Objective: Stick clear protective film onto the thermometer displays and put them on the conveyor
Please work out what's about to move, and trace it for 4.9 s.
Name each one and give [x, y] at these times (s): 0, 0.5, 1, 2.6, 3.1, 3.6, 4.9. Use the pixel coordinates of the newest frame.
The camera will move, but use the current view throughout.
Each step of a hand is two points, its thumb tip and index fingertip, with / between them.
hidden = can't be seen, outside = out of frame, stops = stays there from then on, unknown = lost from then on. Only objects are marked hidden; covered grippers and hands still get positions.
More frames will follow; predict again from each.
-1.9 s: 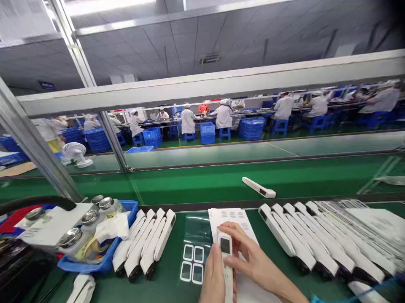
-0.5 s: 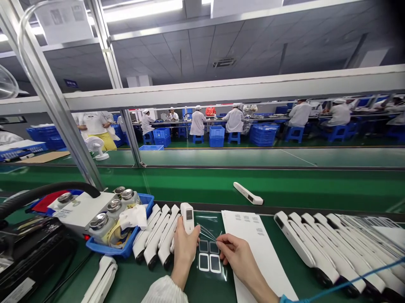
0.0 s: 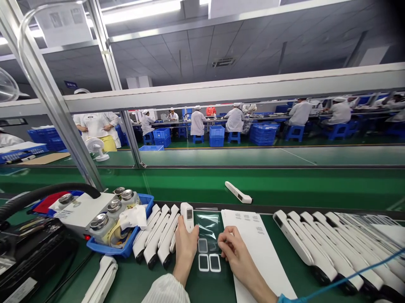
white infrared thermometer: [188, 221] [197, 222] [228, 247] [231, 177] [219, 180] stops
white infrared thermometer: [238, 193] [238, 193] [238, 193] [238, 193] [199, 184] [242, 188] [236, 249]
white-bordered display film: [214, 246] [222, 235] [224, 232] hidden hidden [265, 232] [231, 242]
clear plastic backing sheet: [208, 242] [208, 229] [209, 233] stops
left hand: [194, 225]/[190, 221] [203, 221]/[199, 222] [214, 228]/[228, 248] [220, 187]/[231, 187] [183, 190]/[188, 191] [213, 207]/[210, 199] [219, 237]/[238, 262]
right hand: [218, 236]/[219, 247] [228, 227]/[228, 237] [230, 224]/[230, 235] unknown

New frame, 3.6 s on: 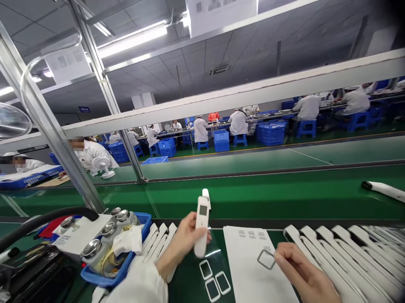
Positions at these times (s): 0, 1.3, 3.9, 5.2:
white infrared thermometer: [201, 226] [209, 299] [160, 245] [162, 263]
white-bordered display film: [266, 259] [227, 273] hidden hidden
left hand: [207, 228]/[206, 218] [213, 267]/[240, 297] [196, 260]/[194, 250] [197, 258]/[193, 252]
right hand: [275, 255]/[282, 268] [232, 259]/[236, 276] [212, 208]/[215, 208] [209, 264]/[210, 274]

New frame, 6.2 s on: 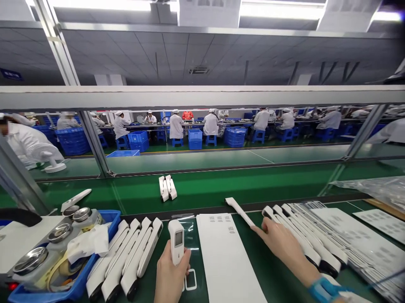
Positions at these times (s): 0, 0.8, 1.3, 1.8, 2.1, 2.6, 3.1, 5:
white infrared thermometer: [177, 247] [214, 233] [215, 232] [214, 231] [214, 232] [214, 234] [208, 244] hidden
left hand: [191, 245]/[186, 246] [220, 243]/[219, 235] [222, 245]/[215, 231] [223, 246]/[215, 230] [221, 242]/[219, 234] [221, 241]/[221, 236] [223, 242]/[214, 236] unknown
right hand: [253, 224]/[259, 232] [230, 224]/[227, 227] [226, 224]/[227, 226] [227, 222]/[228, 225] [228, 222]/[230, 226] [228, 224]/[228, 228] [232, 225]/[233, 232] unknown

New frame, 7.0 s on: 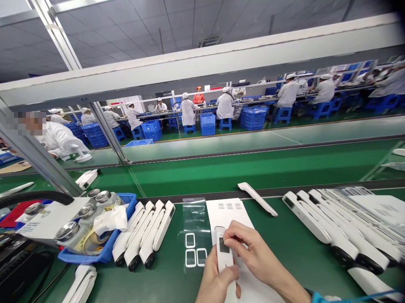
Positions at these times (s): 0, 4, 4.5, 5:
right hand: [225, 236]/[229, 250] [305, 218]/[312, 213] [326, 222]/[317, 219] [274, 212]/[273, 208]

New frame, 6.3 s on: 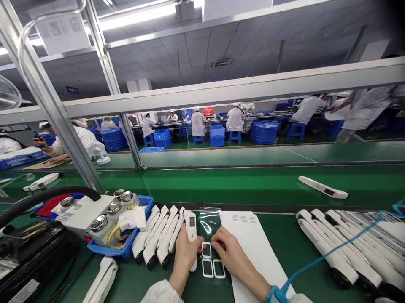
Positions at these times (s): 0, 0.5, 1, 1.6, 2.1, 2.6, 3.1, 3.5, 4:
white infrared thermometer: [191, 236] [190, 238] [202, 247] [222, 260] [220, 259] [227, 245] stops
white-bordered display film: [206, 250] [206, 251] [217, 238] [224, 239] [219, 239] hidden hidden hidden hidden
right hand: [214, 239]/[214, 248] [213, 245]/[212, 249] [221, 232]/[225, 239] [228, 229]/[230, 241] [231, 247]/[220, 243] [243, 213]/[239, 216] stops

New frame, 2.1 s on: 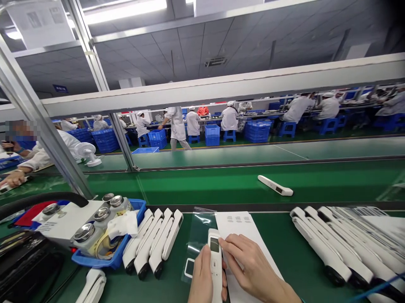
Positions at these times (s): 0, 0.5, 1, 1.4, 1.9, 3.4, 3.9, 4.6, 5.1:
white infrared thermometer: [216, 263] [223, 248] [223, 250] [223, 252] [222, 250] [221, 249] [222, 250] [223, 250] hidden
small clear protective film: hidden [233, 217] [233, 217] [233, 217] [231, 215] [219, 229] [220, 231] [221, 230] hidden
left hand: [207, 239]/[222, 262] [232, 232]/[227, 238] [231, 234]/[228, 239] [230, 234]/[227, 239] [230, 233]/[227, 238] [233, 242]/[224, 233] [233, 242]/[228, 233] [223, 232]/[220, 233] unknown
right hand: [227, 251]/[216, 247] [239, 214]/[235, 216] [236, 215]/[232, 218] [235, 216]/[231, 218] [237, 215]/[233, 217] [221, 227]/[224, 236] [222, 224]/[225, 233] [222, 224]/[223, 230] [226, 243]/[231, 247]

